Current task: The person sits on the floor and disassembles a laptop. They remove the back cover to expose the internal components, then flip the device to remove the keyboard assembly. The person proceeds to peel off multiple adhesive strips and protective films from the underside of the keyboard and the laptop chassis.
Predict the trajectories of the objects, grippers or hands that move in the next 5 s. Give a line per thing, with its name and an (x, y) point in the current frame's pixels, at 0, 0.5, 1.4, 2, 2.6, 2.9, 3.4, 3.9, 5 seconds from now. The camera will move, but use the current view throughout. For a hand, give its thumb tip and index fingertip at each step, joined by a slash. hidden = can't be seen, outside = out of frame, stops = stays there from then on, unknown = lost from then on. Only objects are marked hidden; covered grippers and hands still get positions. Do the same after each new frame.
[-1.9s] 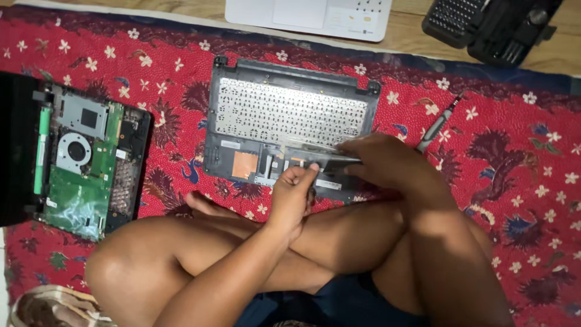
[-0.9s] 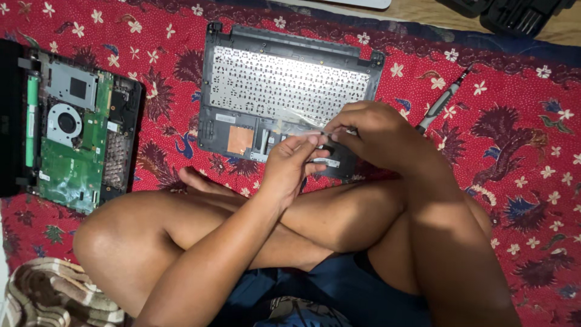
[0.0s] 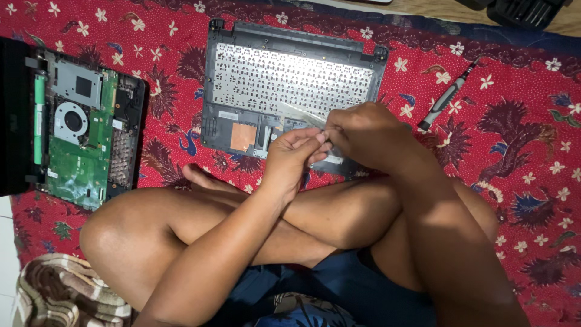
clear plastic protective film: (307, 124) (307, 122) (320, 131) (321, 130) (341, 133) (332, 130) (328, 129) (324, 119) (333, 139)
left hand: (318, 139)/(319, 133) (319, 139)/(320, 134) (312, 142)/(296, 133) (319, 134)/(313, 116) (333, 154)/(331, 132) (313, 140)/(310, 135) (311, 158)/(311, 146) (305, 133)/(299, 105) (319, 142)/(323, 113)
right hand: (330, 133)/(337, 133) (335, 131)/(345, 131) (367, 105)/(365, 104) (330, 112)/(325, 113) (386, 104)/(375, 94) (379, 122)/(364, 110) (363, 126)/(354, 117) (354, 113)/(357, 109) (357, 146)/(351, 144)

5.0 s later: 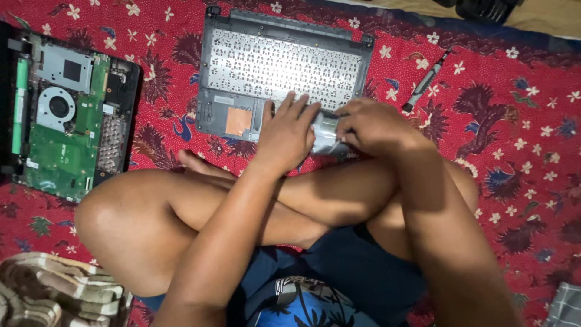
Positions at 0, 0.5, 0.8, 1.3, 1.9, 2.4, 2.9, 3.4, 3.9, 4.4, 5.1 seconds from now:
gray laptop keyboard assembly: (282, 82) (282, 82) (282, 82) (282, 82) (282, 82) (282, 82) (282, 82) (282, 82) (282, 82) (282, 82) (237, 74)
clear plastic protective film: (325, 130) (324, 124) (325, 122) (324, 130) (320, 125) (324, 131) hidden hidden hidden hidden (284, 74)
left hand: (312, 132)/(316, 104) (320, 138)/(314, 108) (322, 138)/(315, 108) (328, 141)/(324, 115) (329, 140)/(323, 108) (333, 153)/(321, 114) (340, 94)/(309, 100) (345, 110)/(322, 107) (296, 111)/(276, 115) (229, 132)/(247, 136) (272, 112)/(267, 98)
right hand: (347, 136)/(341, 135) (352, 117)/(342, 108) (351, 124)/(343, 118) (358, 88)/(357, 73) (421, 71)/(438, 75) (483, 96)/(503, 88) outside outside (571, 169)/(549, 146) outside (298, 45)/(297, 32)

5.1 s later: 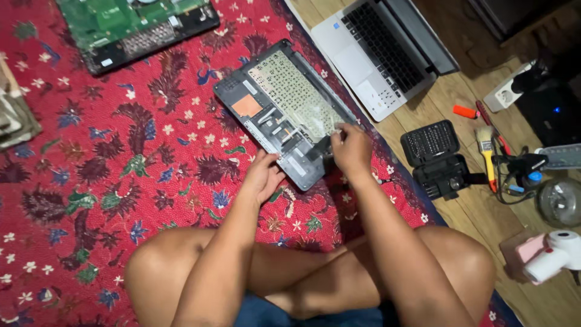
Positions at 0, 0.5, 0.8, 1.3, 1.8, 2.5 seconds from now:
gray laptop keyboard assembly: (286, 111) (319, 112) (334, 128) (349, 139) (343, 120) (318, 126)
clear plastic protective film: (309, 141) (327, 164) (338, 195) (354, 199) (364, 194) (328, 187)
left hand: (276, 155)/(278, 144) (309, 183)/(319, 154) (310, 211)/(331, 182) (341, 211)/(340, 187) (333, 212)/(331, 179) (321, 205)/(320, 179)
right hand: (334, 134)/(338, 127) (343, 186)/(344, 180) (349, 248)/(351, 236) (358, 252)/(359, 241) (388, 254)/(395, 234) (509, 157)/(518, 150)

